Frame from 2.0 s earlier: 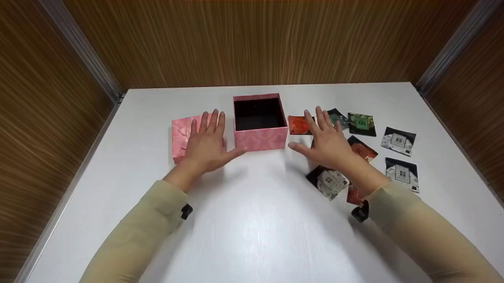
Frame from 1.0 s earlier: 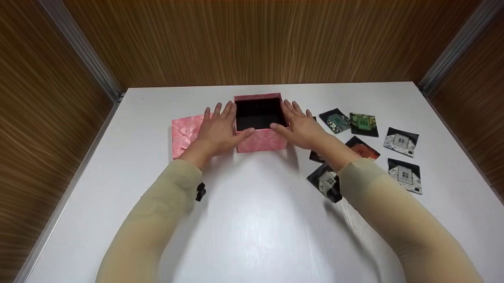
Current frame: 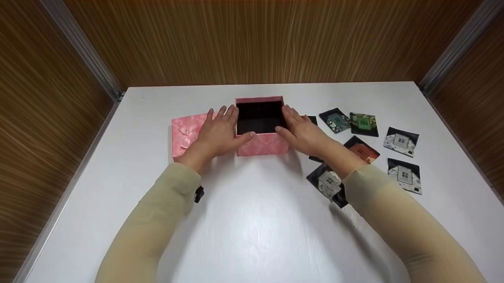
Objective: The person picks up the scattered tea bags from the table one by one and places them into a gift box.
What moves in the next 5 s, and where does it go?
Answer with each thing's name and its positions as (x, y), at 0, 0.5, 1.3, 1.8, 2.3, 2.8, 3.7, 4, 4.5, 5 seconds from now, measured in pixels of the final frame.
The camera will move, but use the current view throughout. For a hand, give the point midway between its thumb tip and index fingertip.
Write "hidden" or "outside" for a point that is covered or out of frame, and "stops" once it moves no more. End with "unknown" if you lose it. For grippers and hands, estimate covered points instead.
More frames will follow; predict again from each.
open pink gift box: (261, 126) (263, 132) (266, 144) (268, 151) (271, 158) (272, 165) stops
left hand: (249, 119) (252, 125) (253, 137) (255, 145) (257, 154) (258, 161) (258, 156) (258, 157) unknown
right hand: (284, 116) (287, 124) (290, 137) unknown

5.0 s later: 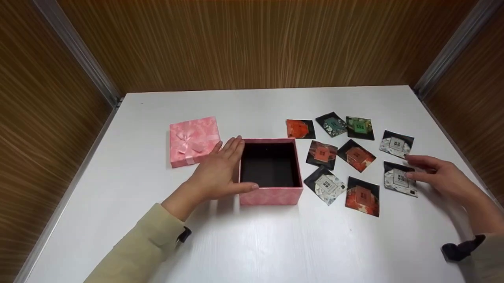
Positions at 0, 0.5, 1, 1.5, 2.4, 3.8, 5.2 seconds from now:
white and black tea bag: (400, 179) (401, 179) (402, 179) (399, 176) (387, 156) (273, 155) (253, 168)
right hand: (408, 165) (405, 170) (405, 172) (406, 167) (398, 139) (283, 146) (259, 160)

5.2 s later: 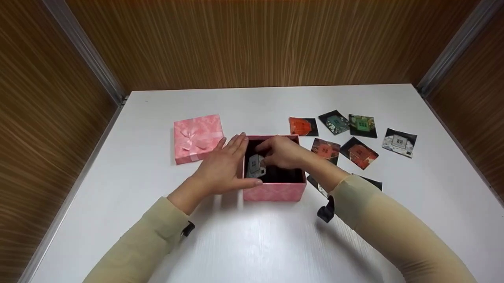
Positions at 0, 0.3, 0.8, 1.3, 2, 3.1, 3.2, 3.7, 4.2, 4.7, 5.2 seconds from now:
white and black tea bag: (399, 142) (399, 142) (399, 142) (399, 142) (399, 142) (397, 142) (398, 142) (397, 142) (390, 143) (396, 112) (342, 112)
right hand: (263, 156) (262, 153) (292, 129) (379, 105) (415, 129) (409, 140) (409, 140) (408, 141) (406, 138) (408, 108) (360, 106)

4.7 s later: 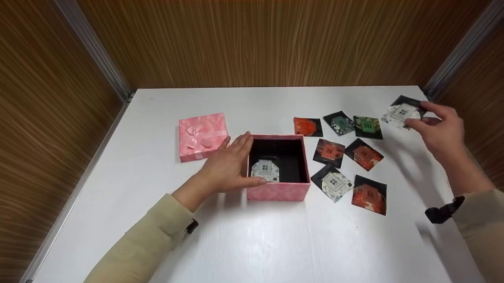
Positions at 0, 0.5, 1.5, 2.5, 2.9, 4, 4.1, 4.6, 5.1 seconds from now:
white and black tea bag: (404, 113) (351, 111) (279, 146) (264, 162) (263, 164) stops
right hand: (415, 110) (366, 107) (290, 140) (273, 151) (272, 154) (274, 157) (274, 157) (280, 145) (339, 104)

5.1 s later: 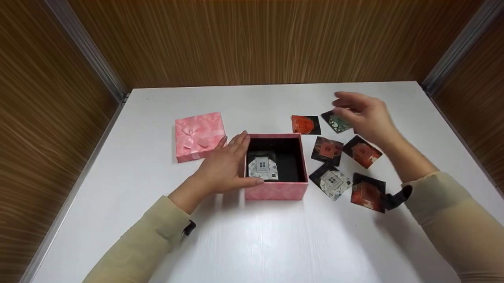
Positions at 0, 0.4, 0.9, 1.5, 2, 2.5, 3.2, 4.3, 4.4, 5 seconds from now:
bright green tea bag: (366, 124) (366, 124) (366, 124) (365, 123) (364, 123) (363, 126) (365, 127) (377, 116) (372, 116) (345, 115)
right hand: (337, 101) (367, 106) (378, 117) (372, 123) (371, 122) (371, 125) (370, 128) (384, 109) (382, 109) (355, 108)

